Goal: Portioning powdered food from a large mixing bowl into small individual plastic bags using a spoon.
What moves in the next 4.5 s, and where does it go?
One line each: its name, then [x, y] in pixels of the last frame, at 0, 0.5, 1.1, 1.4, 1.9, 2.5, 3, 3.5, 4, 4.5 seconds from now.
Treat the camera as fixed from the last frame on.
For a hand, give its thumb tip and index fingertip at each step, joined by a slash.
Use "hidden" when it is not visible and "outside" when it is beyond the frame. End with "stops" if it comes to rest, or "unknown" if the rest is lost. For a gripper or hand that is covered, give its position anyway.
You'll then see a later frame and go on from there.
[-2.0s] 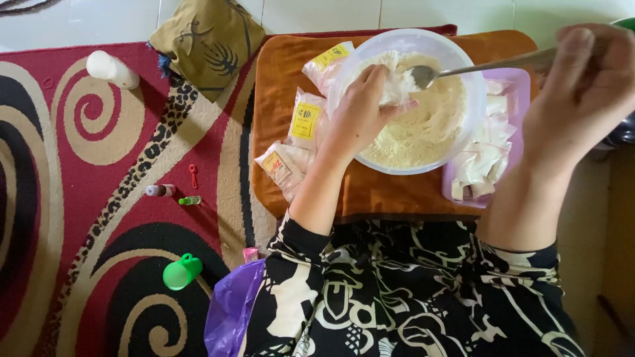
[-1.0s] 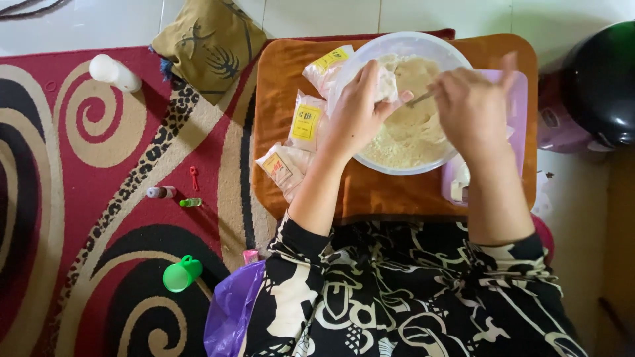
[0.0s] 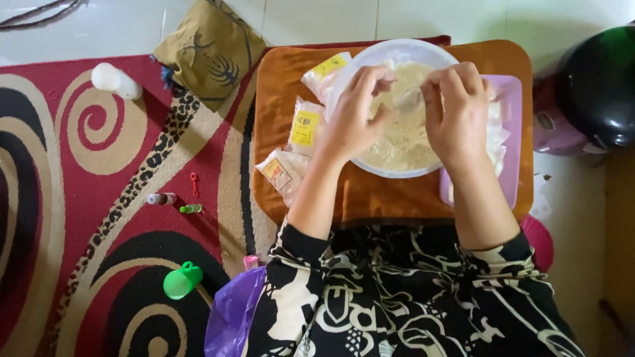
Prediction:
small clear plastic bag: [399, 99] [391, 108] [390, 113] [387, 114] [396, 103] [401, 103] [398, 107] [404, 111] [398, 113] [406, 114]
left hand: [386, 106]/[392, 77] [387, 92]/[384, 94] [383, 94]/[383, 93] [383, 91]/[384, 93] [379, 93]/[384, 94] [392, 104]/[395, 87] [394, 112]/[396, 83] [394, 109]/[390, 89] [393, 113]/[385, 92] [393, 110]/[379, 105]
right hand: [428, 83]/[429, 86] [415, 96]/[412, 107] [417, 98]/[413, 107] [410, 99]/[412, 105] [410, 96]/[416, 95] [419, 96]/[422, 90] [411, 105]/[420, 102] [417, 104]/[427, 107] [411, 109]/[412, 97] [425, 107]/[425, 105]

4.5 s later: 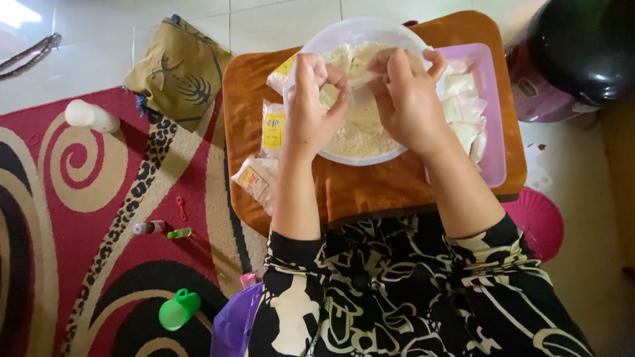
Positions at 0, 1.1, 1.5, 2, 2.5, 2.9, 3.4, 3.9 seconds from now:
small clear plastic bag: [363, 89] [480, 137] [474, 146] [474, 146] hidden hidden hidden hidden
left hand: [347, 87]/[328, 82] [349, 78]/[343, 81] [349, 78]/[345, 79] [333, 90]/[334, 91] [286, 136]/[277, 115] [285, 169]/[275, 158] [269, 177]/[286, 169] [266, 160]/[270, 160]
right hand: [385, 81]/[383, 77] [508, 119]/[500, 122] [512, 112]/[513, 105] [363, 101]/[370, 111] [367, 95]/[370, 102] [364, 96]/[375, 104] stops

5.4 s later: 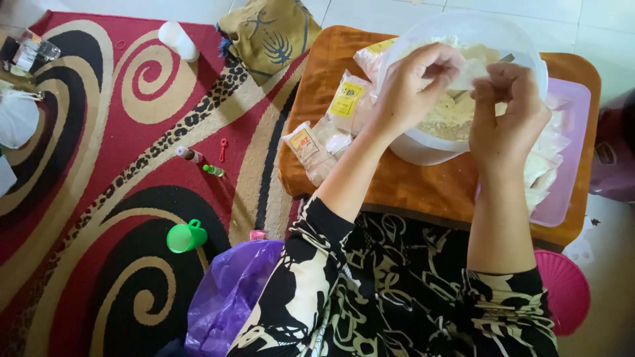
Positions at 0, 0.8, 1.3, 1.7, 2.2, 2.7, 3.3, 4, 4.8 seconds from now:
small clear plastic bag: [470, 73] [461, 86] [465, 77] [466, 77] [460, 88] [457, 92] [455, 94] [449, 88] [454, 94]
left hand: [455, 73]/[462, 68] [452, 72]/[461, 68] [451, 67]/[457, 65] [453, 69]/[457, 69] [454, 71]/[456, 68] [457, 74]/[459, 74] [460, 77]/[460, 77] [472, 84]/[451, 90] [455, 81]/[444, 93]
right hand: [490, 81]/[493, 71] [481, 86]/[486, 76] [487, 88]/[490, 72] [478, 90]/[498, 71] [479, 91]/[489, 81] [480, 92]/[482, 86] [480, 94]/[475, 89] [481, 113]/[456, 78] [445, 106]/[452, 93]

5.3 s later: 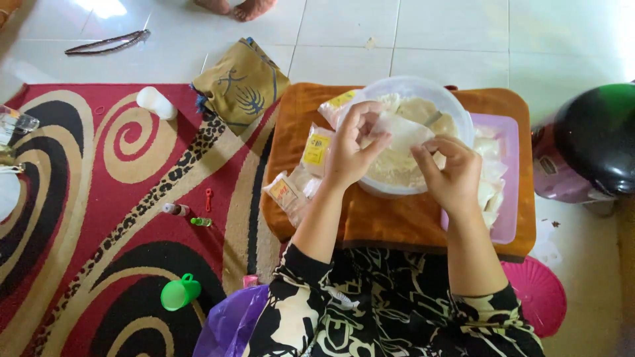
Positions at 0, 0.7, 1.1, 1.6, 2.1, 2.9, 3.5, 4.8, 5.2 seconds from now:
long metal spoon: [433, 120] [433, 120] [433, 120] [433, 120] [433, 120] [433, 120] [440, 109] [456, 107] [437, 116]
small clear plastic bag: [401, 133] [405, 120] [408, 134] [403, 134] [402, 130] [384, 107] [382, 107] [393, 117] [391, 115]
left hand: [391, 136]/[379, 106] [399, 136]/[400, 82] [407, 155]/[422, 109] [415, 155]/[410, 118] [414, 145]/[408, 115] [399, 114]/[392, 103] [399, 116]/[384, 102] [411, 132]/[394, 117] [410, 128]/[395, 111]
right hand: [414, 145]/[419, 153] [438, 134]/[420, 128] [416, 160]/[408, 133] [409, 160]/[411, 138] [402, 162]/[407, 127] [429, 127]/[444, 104] [461, 92]/[458, 96] [491, 89]/[481, 105] [469, 123]/[462, 123]

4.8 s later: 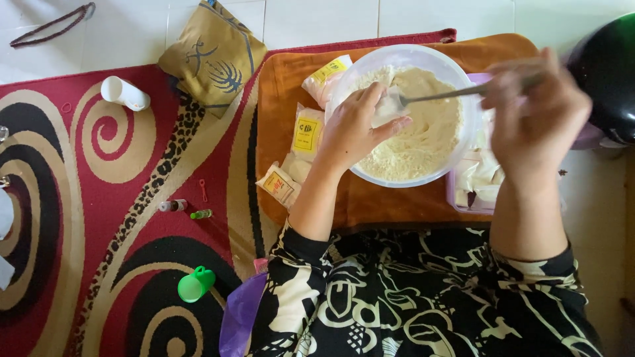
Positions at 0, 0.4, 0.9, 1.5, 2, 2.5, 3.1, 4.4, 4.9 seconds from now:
long metal spoon: [461, 92] [439, 114] [442, 116] [433, 100] [466, 89] [494, 84] [487, 86] [444, 91] [503, 80]
small clear plastic bag: [387, 106] [384, 106] [378, 106] [372, 111] [370, 113] [375, 114] [389, 107] [368, 102] [387, 110]
left hand: [409, 123]/[388, 104] [407, 121]/[389, 100] [399, 120]/[376, 93] [397, 121]/[378, 107] [390, 122]/[383, 103] [399, 127]/[388, 108] [404, 124]/[384, 87] [392, 113]/[379, 99] [405, 122]/[384, 89]
right hand: [505, 71]/[492, 90] [480, 126]/[470, 122] [499, 133]/[489, 141] [453, 78]/[449, 86] [508, 66]/[500, 72] [556, 68]/[543, 71] [565, 57]/[549, 62] [483, 68]/[474, 72] [581, 57]/[561, 66]

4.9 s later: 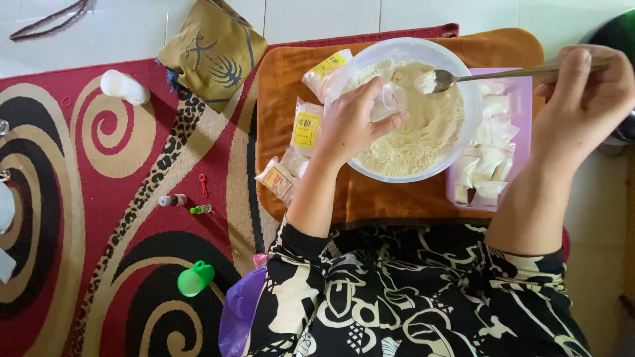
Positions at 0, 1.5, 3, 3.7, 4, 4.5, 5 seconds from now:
long metal spoon: [506, 73] [416, 108] [517, 73] [438, 113] [458, 95] [424, 108] [430, 108]
small clear plastic bag: [388, 103] [363, 92] [384, 96] [375, 97] [365, 97] stops
left hand: [406, 116]/[385, 82] [391, 108]/[378, 88] [406, 110]/[382, 97] [401, 103]/[398, 88] [386, 99]/[374, 89] [390, 106]/[377, 88] [392, 110]/[375, 92]
right hand: [585, 50]/[565, 59] [425, 101]/[429, 99] [586, 50]/[581, 60] [471, 135]/[464, 137] [486, 90]/[484, 93] [436, 95]/[436, 96] [455, 90]/[452, 88]

